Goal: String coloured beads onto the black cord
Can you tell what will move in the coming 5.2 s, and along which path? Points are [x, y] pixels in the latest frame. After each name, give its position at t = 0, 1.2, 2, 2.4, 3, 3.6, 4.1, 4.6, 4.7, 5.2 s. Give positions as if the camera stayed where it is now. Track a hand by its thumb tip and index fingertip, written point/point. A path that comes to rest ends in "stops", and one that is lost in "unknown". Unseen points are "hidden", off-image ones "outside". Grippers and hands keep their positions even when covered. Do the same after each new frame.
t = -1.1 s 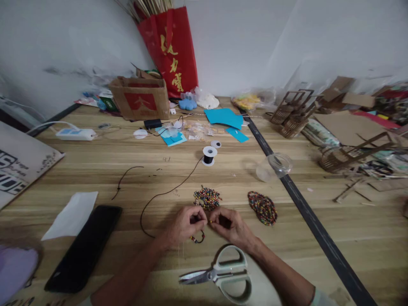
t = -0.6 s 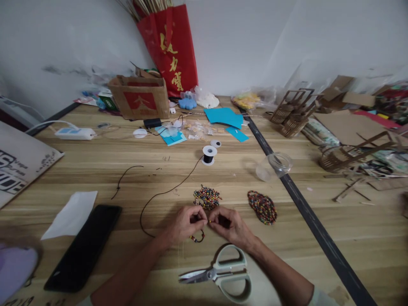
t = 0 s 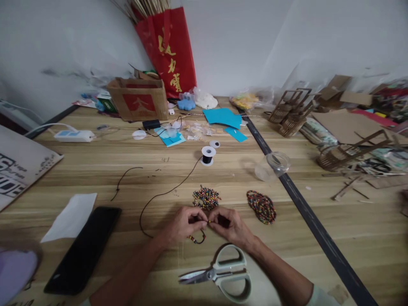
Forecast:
black cord strung with coloured beads: [198, 242] [199, 243] [196, 237] [195, 239] [194, 239] [191, 239] stops
left hand: [206, 225]/[207, 226] [211, 228]/[206, 223] [210, 227]/[206, 225] [210, 226]/[204, 226] [206, 227]/[201, 227] [190, 209]/[191, 213] [190, 205]/[192, 210] [196, 206]/[196, 211] [195, 206]/[195, 211] [195, 204]/[194, 207]
right hand: [209, 225]/[210, 226] [209, 223]/[209, 226] [212, 227]/[207, 230] [211, 226]/[207, 230] [214, 218]/[211, 220] [208, 220]/[198, 212] [203, 229]/[193, 217] [207, 223]/[198, 211] [208, 222]/[198, 211] [214, 214]/[206, 207]

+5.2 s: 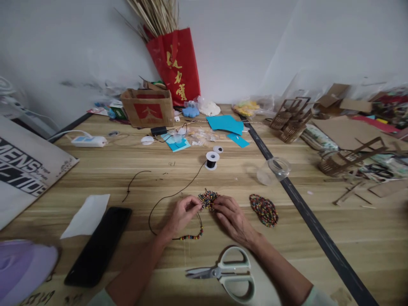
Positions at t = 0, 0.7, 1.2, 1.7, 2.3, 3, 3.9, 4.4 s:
left hand: [201, 206]/[200, 208] [201, 205]/[200, 208] [201, 205]/[199, 209] [202, 205]/[200, 208] [201, 205]/[200, 208] [201, 206]/[201, 209] [208, 212]/[209, 216] [205, 210]/[204, 213]

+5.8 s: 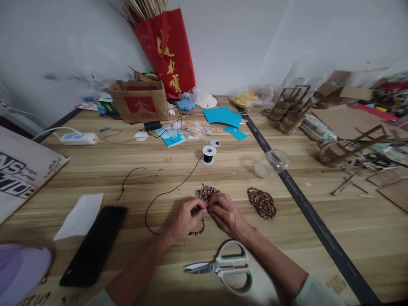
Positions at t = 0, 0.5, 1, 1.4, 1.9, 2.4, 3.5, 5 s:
right hand: [210, 212]/[206, 213] [211, 215]/[207, 214] [211, 213]/[208, 213] [211, 214]/[210, 216] [214, 213]/[213, 216] [214, 215]/[213, 218] stops

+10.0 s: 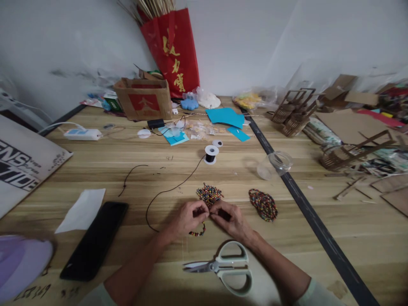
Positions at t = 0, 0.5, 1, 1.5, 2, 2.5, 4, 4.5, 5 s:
right hand: [211, 215]/[211, 216] [211, 215]/[211, 217] [212, 215]/[211, 217] [210, 217]/[212, 218] [214, 216]/[211, 218] [216, 215]/[214, 218] [214, 215]/[213, 218] [228, 198]/[227, 202] [226, 200]/[225, 202]

